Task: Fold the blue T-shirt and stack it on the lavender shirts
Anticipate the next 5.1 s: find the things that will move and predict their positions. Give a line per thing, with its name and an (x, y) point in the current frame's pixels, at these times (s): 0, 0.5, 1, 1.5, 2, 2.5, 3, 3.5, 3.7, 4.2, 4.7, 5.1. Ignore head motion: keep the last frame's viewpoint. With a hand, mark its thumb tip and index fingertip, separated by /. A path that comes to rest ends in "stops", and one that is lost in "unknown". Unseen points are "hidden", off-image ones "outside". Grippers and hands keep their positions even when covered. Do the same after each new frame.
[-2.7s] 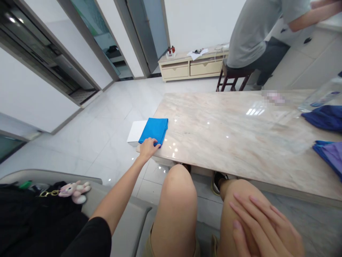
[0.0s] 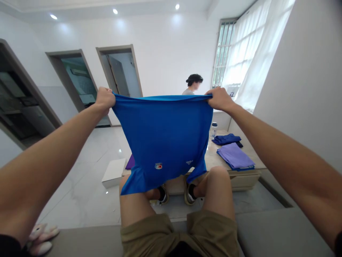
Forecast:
bright blue T-shirt: (166, 139) (179, 143) (184, 126) (174, 149) (176, 155) (177, 164) (178, 171) stops
right hand: (207, 99)/(205, 99) (211, 106)/(215, 104) unknown

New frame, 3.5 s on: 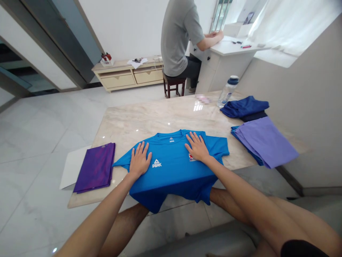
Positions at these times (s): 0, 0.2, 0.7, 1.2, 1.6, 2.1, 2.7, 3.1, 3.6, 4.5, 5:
bright blue T-shirt: (172, 168) (172, 168) (170, 172) (171, 173) (170, 171) (174, 171) (179, 171) (180, 172) (180, 173) (181, 172) (181, 169)
left hand: (150, 153)/(147, 143) (149, 152)/(147, 143) (147, 156)/(145, 147) (147, 157)/(145, 147) (147, 157)/(145, 147) (138, 161)/(136, 153) (132, 166)/(126, 170) (134, 167)/(127, 166) (126, 167)/(116, 172) (157, 163)/(158, 159) (150, 159)/(146, 151)
right hand: (185, 144)/(185, 135) (203, 144)/(203, 136) (218, 143)/(222, 146) (211, 137)/(214, 135) (196, 142)/(191, 139) (191, 155)/(188, 145) (198, 158)/(194, 149) (198, 158)/(194, 148) (198, 159)/(194, 148) (198, 158)/(194, 149) (202, 148)/(199, 139)

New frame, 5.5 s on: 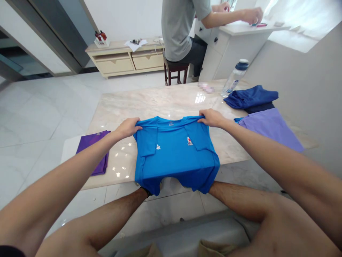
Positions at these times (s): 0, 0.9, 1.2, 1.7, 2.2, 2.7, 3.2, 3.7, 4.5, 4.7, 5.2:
bright blue T-shirt: (175, 151) (171, 132) (171, 134) (171, 135) (170, 137) (167, 140) (169, 140) (169, 141) (171, 142) stops
left hand: (141, 127)/(139, 126) (133, 137)/(137, 138) (130, 149)/(135, 151) (138, 162)/(139, 159) (141, 163)/(141, 158) (139, 174)/(136, 174) (139, 164)/(141, 157) (139, 169)/(138, 167) (146, 164)/(145, 166) (144, 166)/(143, 170) (203, 156)/(196, 155)
right hand: (198, 120)/(200, 118) (207, 124)/(204, 125) (211, 139)/(208, 140) (206, 149)/(207, 144) (196, 157)/(191, 149) (203, 168)/(208, 169) (203, 162)/(205, 159) (202, 152)/(202, 147) (203, 155)/(201, 157) (203, 161)/(201, 165) (221, 149)/(219, 151)

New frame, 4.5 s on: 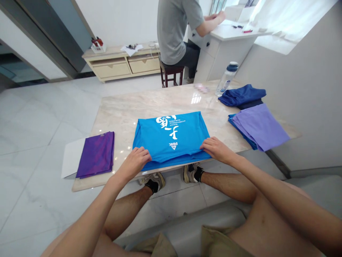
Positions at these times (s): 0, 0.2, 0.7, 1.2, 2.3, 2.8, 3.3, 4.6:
bright blue T-shirt: (172, 138) (172, 139) (173, 140) (174, 141) (161, 149) (160, 151) (159, 149) (162, 152)
left hand: (150, 160)/(149, 162) (148, 161)/(147, 166) (202, 150)/(196, 150) (208, 157)/(208, 157) (150, 163)/(151, 162) (136, 160)/(136, 160) (129, 160)/(129, 156) (132, 158)/(134, 162)
right hand: (202, 149)/(200, 151) (202, 154)/(201, 159) (218, 142)/(216, 145) (217, 135)/(217, 136) (163, 116)/(165, 120) (161, 125)/(160, 129) (184, 139)/(183, 143) (163, 122)/(165, 120)

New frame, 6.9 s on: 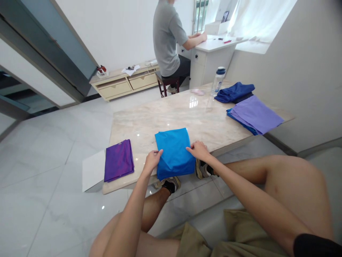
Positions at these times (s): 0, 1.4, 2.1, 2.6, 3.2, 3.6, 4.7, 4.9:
bright blue T-shirt: (175, 152) (189, 162) (175, 145) (175, 147) (175, 148) (221, 123) (253, 109) (254, 110)
left hand: (162, 150)/(160, 153) (156, 149)/(151, 155) (159, 156)/(159, 151) (161, 168)/(169, 163) (140, 160)/(140, 158) (159, 129)/(158, 127) (206, 122)/(201, 123) (203, 120)/(196, 123)
right hand: (188, 147)/(191, 150) (218, 132)/(215, 132) (190, 136)/(194, 136) (190, 143)/(190, 136) (182, 140)/(187, 137) (223, 109)/(227, 106) (281, 111)/(280, 113) (280, 146)/(281, 145)

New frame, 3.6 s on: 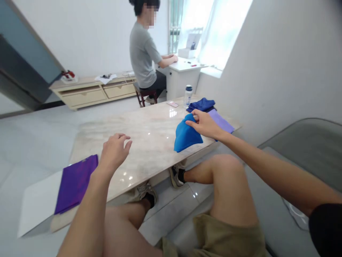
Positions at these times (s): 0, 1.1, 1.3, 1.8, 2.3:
bright blue T-shirt: (187, 134) (215, 121) stops
left hand: (130, 142)/(130, 140) (176, 133)/(172, 134) (174, 132)/(169, 134) (192, 152)/(187, 151) (201, 145)/(201, 144)
right hand: (186, 122)/(190, 120) (233, 122)/(232, 124) (235, 150)/(236, 149) (243, 179)/(242, 169) (244, 202)/(236, 190)

